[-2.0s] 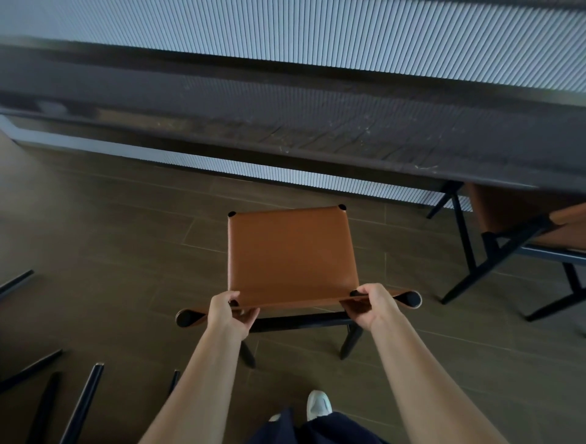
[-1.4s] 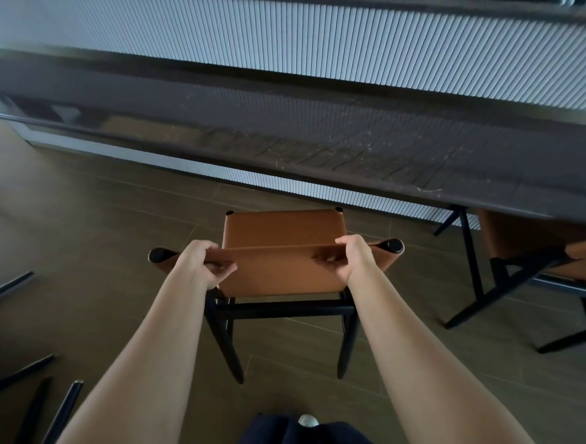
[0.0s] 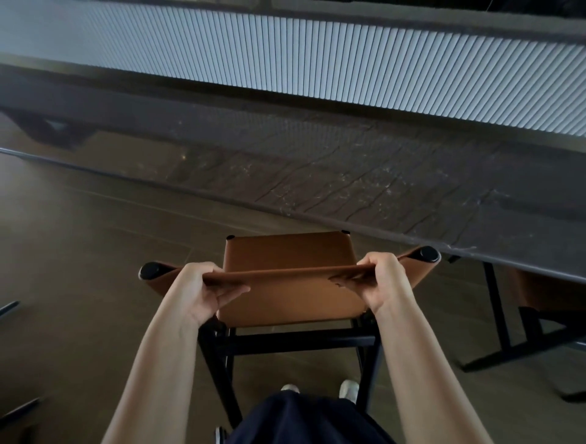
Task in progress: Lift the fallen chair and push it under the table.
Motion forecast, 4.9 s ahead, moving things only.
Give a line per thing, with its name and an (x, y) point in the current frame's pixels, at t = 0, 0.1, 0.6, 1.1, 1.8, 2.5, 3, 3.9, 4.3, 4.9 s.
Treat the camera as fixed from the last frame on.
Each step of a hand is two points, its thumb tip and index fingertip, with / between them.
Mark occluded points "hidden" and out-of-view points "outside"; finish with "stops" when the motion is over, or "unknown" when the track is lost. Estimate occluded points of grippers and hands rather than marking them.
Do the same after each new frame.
brown leather chair with black legs: (291, 298) (297, 294) (376, 284) (461, 284) (454, 293) (443, 306) (435, 273) (427, 281) (420, 296) (413, 280)
left hand: (225, 276)/(228, 267) (238, 270)/(240, 262) (355, 230)/(352, 221) (448, 225)/(449, 218) (450, 222)/(446, 227) (428, 269)/(428, 263) (422, 230)/(425, 227) (411, 247)/(415, 245) (404, 280)/(405, 273) (395, 271)/(394, 261)
right hand: (355, 269)/(356, 258) (369, 263)/(369, 253) (485, 262)/(486, 255) (578, 261)/(584, 258) (576, 271)/(562, 269) (535, 301)/(536, 294) (518, 251)/(518, 242) (505, 271)/(512, 263) (501, 308)/(514, 299) (480, 295)/(495, 287)

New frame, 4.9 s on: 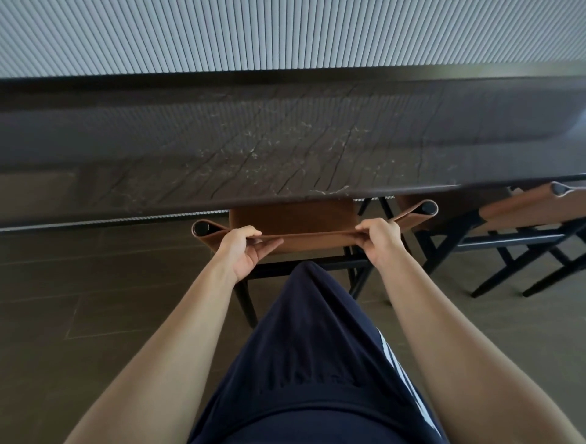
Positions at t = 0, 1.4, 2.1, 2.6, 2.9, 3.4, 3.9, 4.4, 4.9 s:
brown leather chair with black legs: (307, 240) (229, 348) stops
left hand: (265, 235)/(261, 224) (251, 224)/(245, 215) outside unknown
right hand: (356, 230)/(369, 218) (361, 213)/(353, 209) (318, 430)/(291, 405) unknown

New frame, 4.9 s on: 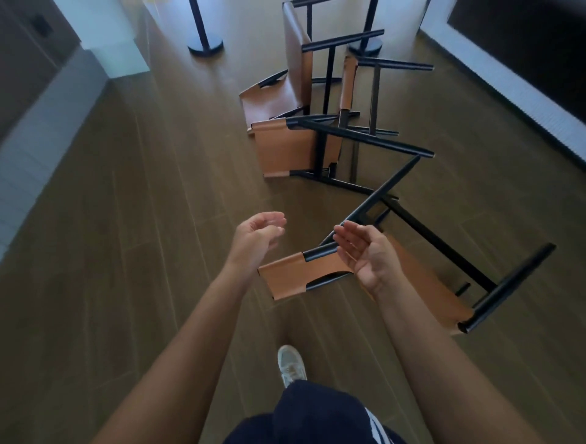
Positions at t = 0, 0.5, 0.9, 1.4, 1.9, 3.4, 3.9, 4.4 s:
brown leather chair with black legs: (389, 261) (389, 261) (389, 261) (389, 261) (374, 265) (389, 258) (400, 245) (429, 248)
left hand: (279, 230)/(287, 217) (266, 190)/(276, 181) (260, 217)/(275, 212) (273, 253)/(282, 249) (272, 267)/(279, 259) (302, 259)/(302, 255) (327, 227)/(334, 219) (404, 211)/(407, 207)
right hand: (355, 229)/(342, 225) (318, 200)/(307, 192) (292, 228)/(288, 216) (287, 273)/(287, 264) (276, 287)/(281, 279) (289, 287)/(296, 280) unknown

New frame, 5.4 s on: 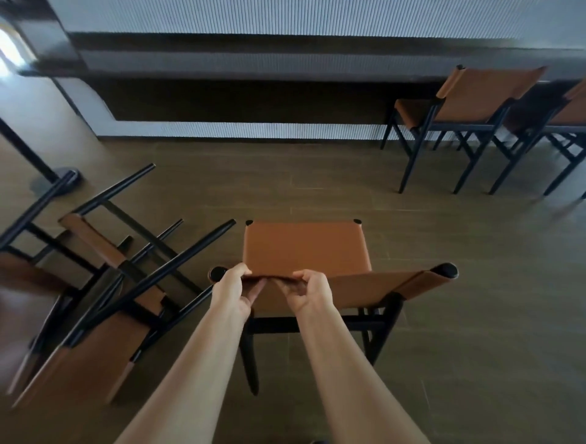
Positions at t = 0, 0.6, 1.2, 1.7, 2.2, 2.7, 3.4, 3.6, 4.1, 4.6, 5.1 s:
brown leather chair with black legs: (311, 279) (286, 307) (284, 308) (288, 288) (302, 231) (307, 203) (302, 170) (299, 164) (301, 150) (334, 123) (351, 86)
left hand: (253, 271)/(250, 269) (222, 315)/(225, 312) (256, 309)/(258, 315) (268, 274)/(265, 286) (274, 202)/(279, 208) (276, 162)/(278, 163) (284, 122)/(287, 125) (284, 117)/(287, 121) (283, 108)/(288, 110) (315, 85)/(319, 83) (336, 51)/(339, 50)
right hand: (288, 278)/(290, 269) (268, 320)/(270, 311) (331, 318)/(331, 317) (334, 278)/(335, 285) (329, 205)/(330, 201) (330, 165)/(329, 163) (328, 128)/(329, 130) (327, 122)/(327, 121) (326, 111)/(327, 111) (356, 93)/(354, 102) (373, 54)/(374, 54)

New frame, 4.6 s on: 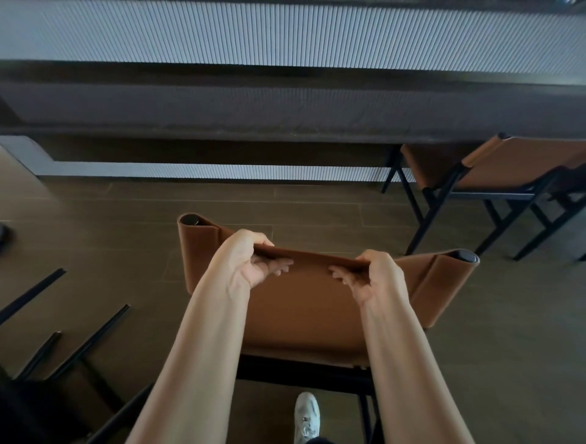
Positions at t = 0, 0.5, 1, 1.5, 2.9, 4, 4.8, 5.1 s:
brown leather chair with black legs: (307, 320) (340, 214) (366, 156) (373, 138) (370, 161) (350, 159) (360, 166) (360, 166)
left hand: (271, 251)/(277, 253) (315, 159)/(320, 156) (350, 101)/(353, 96) (359, 96)/(360, 89) (355, 125)/(356, 121) (335, 139)/(333, 137) (357, 113)/(352, 112) (352, 123)/(342, 117)
right hand: (349, 262)/(346, 263) (380, 162)/(381, 158) (400, 107)/(399, 109) (401, 101)/(401, 98) (399, 130)/(399, 125) (374, 142)/(378, 137) (397, 112)/(390, 115) (398, 103)/(388, 100)

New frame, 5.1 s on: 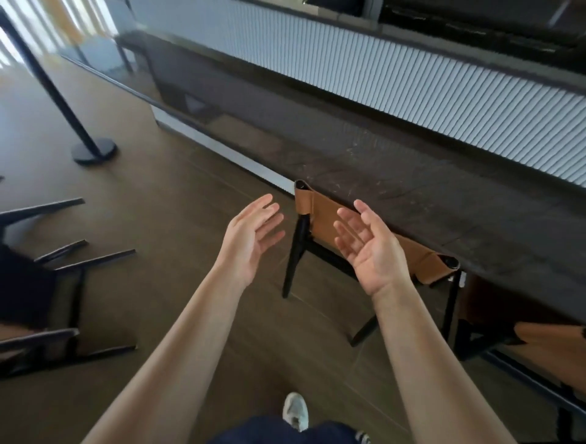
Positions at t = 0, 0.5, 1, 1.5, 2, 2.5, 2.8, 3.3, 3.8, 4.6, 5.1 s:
left hand: (272, 209)/(271, 196) outside outside outside outside outside outside outside outside outside outside
right hand: (362, 212)/(353, 202) (107, 318)/(96, 303) outside outside outside outside outside outside outside outside outside

